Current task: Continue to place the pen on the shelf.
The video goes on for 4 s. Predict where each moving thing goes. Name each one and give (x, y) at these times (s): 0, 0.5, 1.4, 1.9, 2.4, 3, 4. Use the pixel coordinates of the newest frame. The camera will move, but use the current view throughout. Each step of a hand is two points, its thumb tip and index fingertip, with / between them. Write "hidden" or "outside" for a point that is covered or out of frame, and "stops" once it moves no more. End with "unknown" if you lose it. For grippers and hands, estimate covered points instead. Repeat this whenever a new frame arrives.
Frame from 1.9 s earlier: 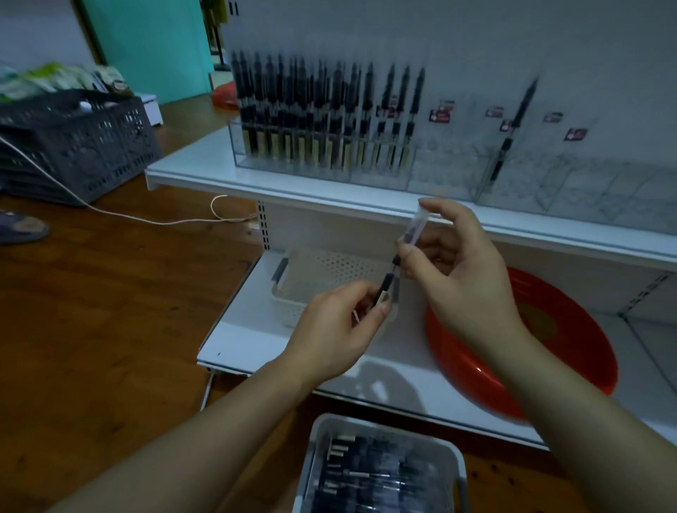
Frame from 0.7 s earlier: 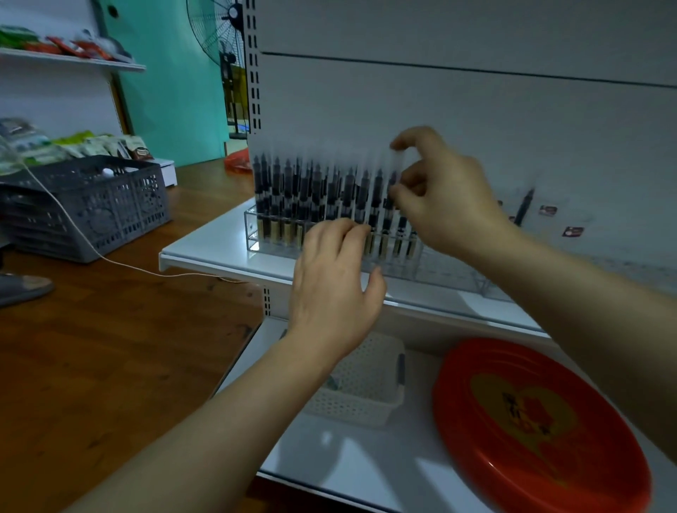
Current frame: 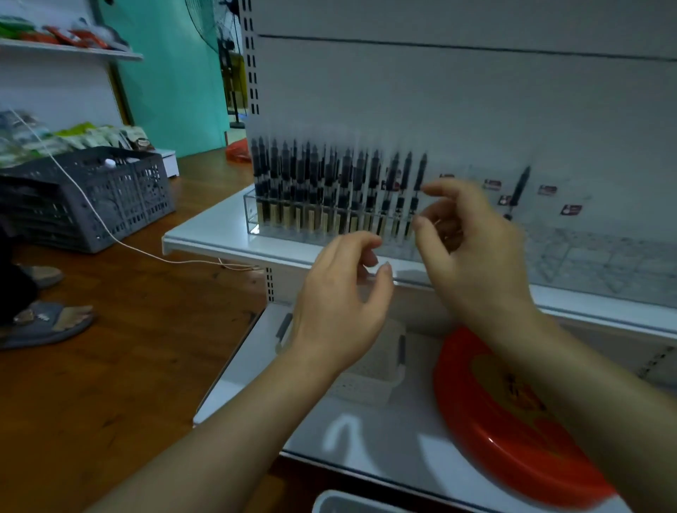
black pen with clear cap: hidden hidden hidden outside (400, 500) (425, 406) (449, 149)
left hand: (386, 264)/(380, 240) (391, 478)/(391, 454) outside outside outside (411, 449)/(410, 452) (392, 244)/(382, 212)
right hand: (419, 217)/(423, 185) (398, 475)/(389, 454) outside outside (429, 470)/(428, 451) (437, 377)/(445, 356) (470, 122)/(498, 77)

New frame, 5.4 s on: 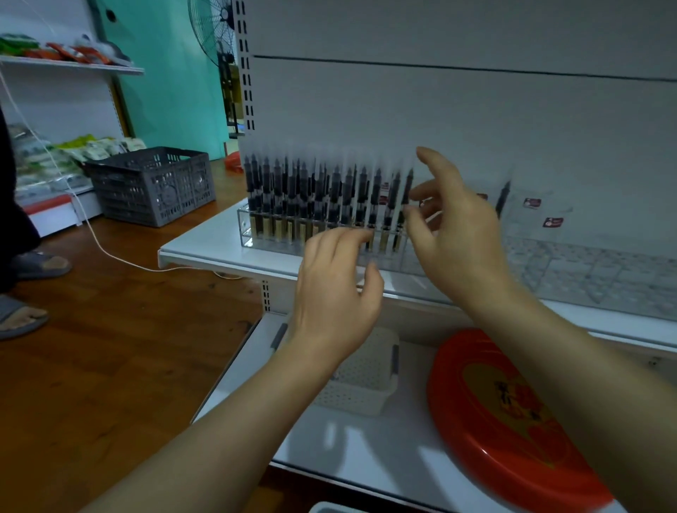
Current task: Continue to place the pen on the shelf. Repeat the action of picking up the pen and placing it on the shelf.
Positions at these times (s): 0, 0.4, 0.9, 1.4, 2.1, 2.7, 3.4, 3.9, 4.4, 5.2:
black pen with clear cap: hidden hidden hidden outside (392, 456) (408, 357) (423, 177) (410, 189) (404, 201) (400, 218)
left hand: (369, 262)/(366, 233) (391, 363)/(380, 347) outside outside (372, 487)/(376, 476) (398, 385)/(401, 373) (397, 253)/(384, 216) (382, 262)/(374, 220) (380, 265)/(373, 218) (372, 337)/(370, 322)
right hand: (408, 204)/(418, 148) (409, 363)/(407, 334) outside outside (407, 443)/(421, 421) (418, 339)/(434, 309) (433, 157)/(443, 123) (421, 167)/(425, 135) (413, 178)/(413, 147) (415, 329)/(417, 300)

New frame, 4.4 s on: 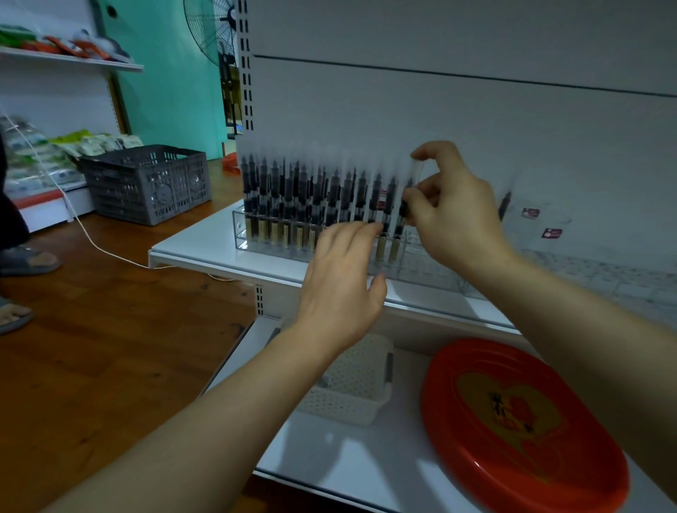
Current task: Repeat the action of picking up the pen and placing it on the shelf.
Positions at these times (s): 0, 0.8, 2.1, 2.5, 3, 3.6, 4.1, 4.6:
black pen with clear cap: (404, 207) (400, 225) hidden hidden hidden hidden hidden hidden
black pen with clear cap: hidden hidden outside outside (398, 445) (390, 331) (400, 173) (361, 192)
left hand: (378, 272)/(372, 224) (367, 346)/(366, 331) outside outside (373, 476)/(384, 482) (371, 366)/(377, 352) (344, 247)/(340, 214) (332, 255)/(328, 219)
right hand: (414, 184)/(414, 154) (412, 339)/(415, 309) outside outside/(402, 512) (426, 411)/(427, 399) (413, 301)/(422, 273) (434, 131)/(444, 102) (370, 159)/(366, 134)

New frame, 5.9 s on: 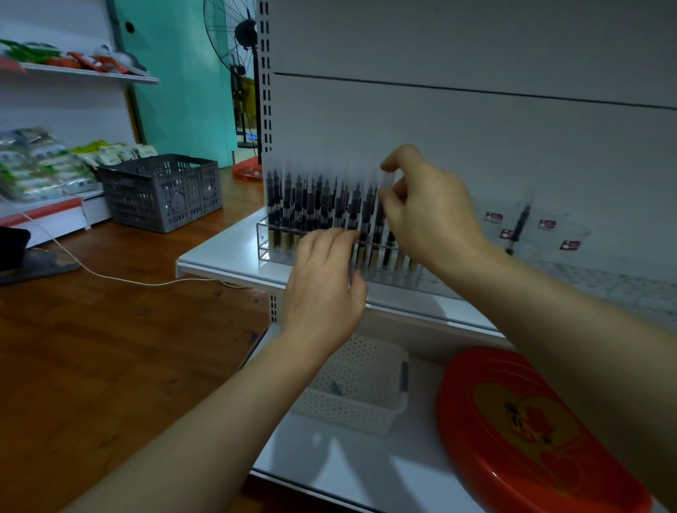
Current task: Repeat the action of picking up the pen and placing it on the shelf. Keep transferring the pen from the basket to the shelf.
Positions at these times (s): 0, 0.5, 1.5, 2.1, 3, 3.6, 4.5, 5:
black pen with clear cap: (374, 217) (378, 234) hidden hidden hidden hidden hidden hidden
black pen with clear cap: hidden hidden outside outside (412, 384) (451, 201) (395, 218) (394, 238)
left hand: (354, 270)/(351, 233) (388, 317)/(382, 310) outside outside (395, 430)/(397, 419) (390, 275)/(375, 244) (374, 275)/(362, 238) (393, 373)/(392, 356)
right hand: (390, 185)/(384, 163) (420, 307)/(423, 289) outside (412, 505)/(409, 489) (426, 371)/(436, 342) (482, 175)/(507, 146) (408, 201)/(403, 167) (417, 368)/(420, 347)

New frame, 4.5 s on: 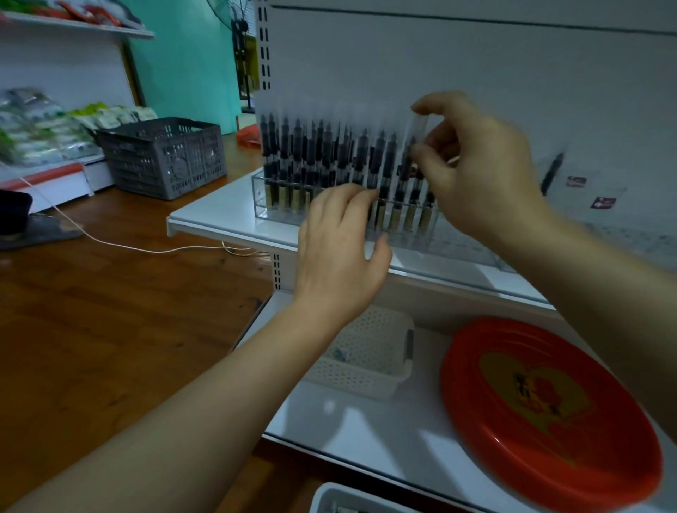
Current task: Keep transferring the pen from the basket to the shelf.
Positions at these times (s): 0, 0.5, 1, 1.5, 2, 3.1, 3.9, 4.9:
black pen with clear cap: (405, 169) (403, 190) hidden hidden hidden hidden hidden hidden
black pen with clear cap: hidden hidden hidden hidden outside (418, 392) (469, 190) (422, 178)
left hand: (380, 233)/(368, 193) (397, 338)/(397, 320) outside outside outside (404, 397)/(419, 408) (407, 234)/(417, 221) (385, 227)/(390, 185)
right hand: (421, 146)/(417, 107) (424, 334)/(428, 312) outside outside outside (436, 351)/(442, 337) (491, 148)/(517, 99) (438, 165)/(452, 95)

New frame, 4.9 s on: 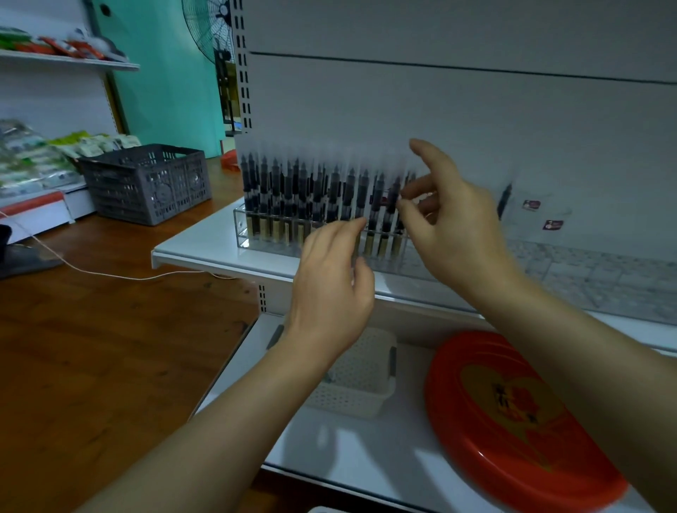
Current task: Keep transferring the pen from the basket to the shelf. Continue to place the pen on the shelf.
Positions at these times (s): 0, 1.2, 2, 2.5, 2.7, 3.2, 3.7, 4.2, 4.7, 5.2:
black pen with clear cap: hidden outside outside (401, 487) (402, 461) (407, 386) (448, 227) (432, 173) (409, 196) (408, 198)
left hand: (358, 255)/(361, 216) outside outside (394, 498)/outside (402, 475)/(401, 483) (412, 408)/(396, 410) (403, 275)/(398, 268) (382, 259)/(368, 224) (376, 259)/(366, 229) (375, 261)/(369, 231)
right hand: (403, 198)/(410, 138) outside (401, 495)/(396, 477) (402, 441)/(409, 429) (409, 411)/(415, 402) (413, 364)/(419, 324) (471, 199)/(492, 159) (450, 143)/(459, 106) (416, 174)/(419, 137) (416, 174)/(419, 137)

